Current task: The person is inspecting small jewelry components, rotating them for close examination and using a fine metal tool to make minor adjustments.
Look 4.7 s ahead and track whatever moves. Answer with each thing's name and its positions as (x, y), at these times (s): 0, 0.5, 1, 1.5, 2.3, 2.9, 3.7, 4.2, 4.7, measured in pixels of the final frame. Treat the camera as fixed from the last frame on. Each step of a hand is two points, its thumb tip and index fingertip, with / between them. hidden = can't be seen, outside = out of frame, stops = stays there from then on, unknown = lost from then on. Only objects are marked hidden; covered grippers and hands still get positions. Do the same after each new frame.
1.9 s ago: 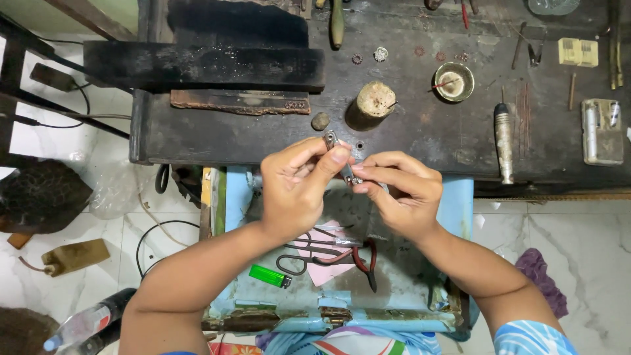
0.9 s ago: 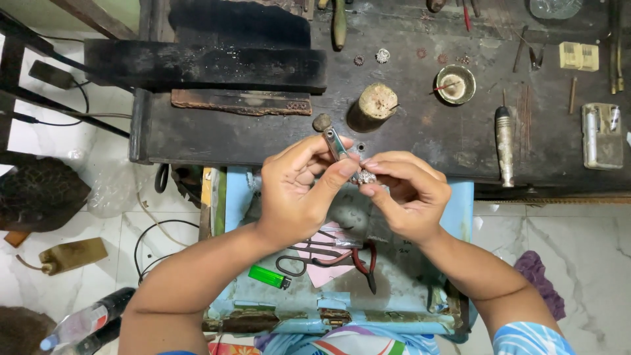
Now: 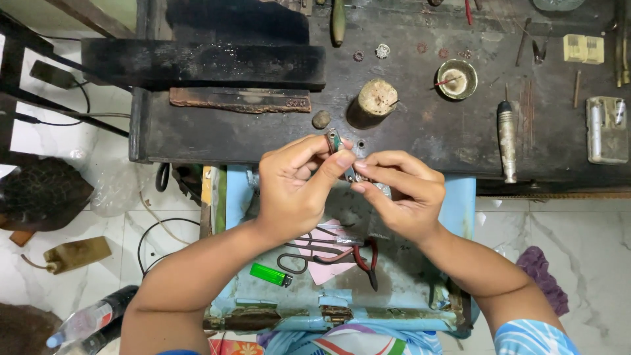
left hand: (349, 153)/(353, 148) (347, 148)/(354, 151) (348, 150)/(354, 146) (354, 157)/(355, 141) (351, 150)/(356, 143) (346, 150)/(355, 150) (347, 156)/(346, 131) (357, 161)/(352, 135) (358, 158)/(357, 139)
right hand: (356, 181)/(361, 169) (355, 180)/(358, 173) (360, 182)/(366, 168) (361, 181)/(371, 166) (357, 181)/(365, 169) (354, 180)/(357, 170) (360, 178)/(370, 161) (366, 178)/(378, 163) (363, 178)/(376, 165)

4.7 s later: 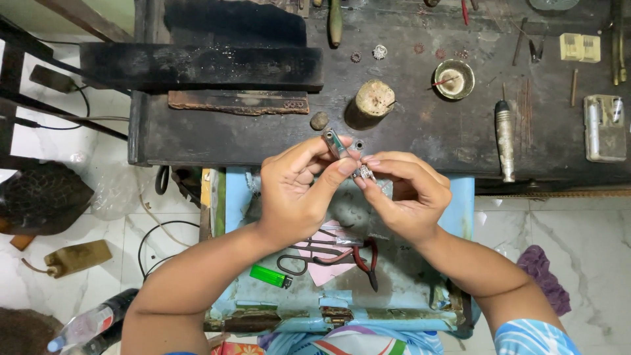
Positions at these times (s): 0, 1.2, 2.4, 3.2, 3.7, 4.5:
left hand: (355, 159)/(353, 140) (352, 153)/(357, 146) (356, 164)/(346, 138) (355, 157)/(349, 144) (344, 147)/(347, 145) (347, 147)/(350, 147)
right hand: (361, 179)/(373, 166) (356, 177)/(358, 168) (357, 182)/(367, 166) (354, 184)/(361, 167) (349, 183)/(350, 170) (352, 183)/(352, 169)

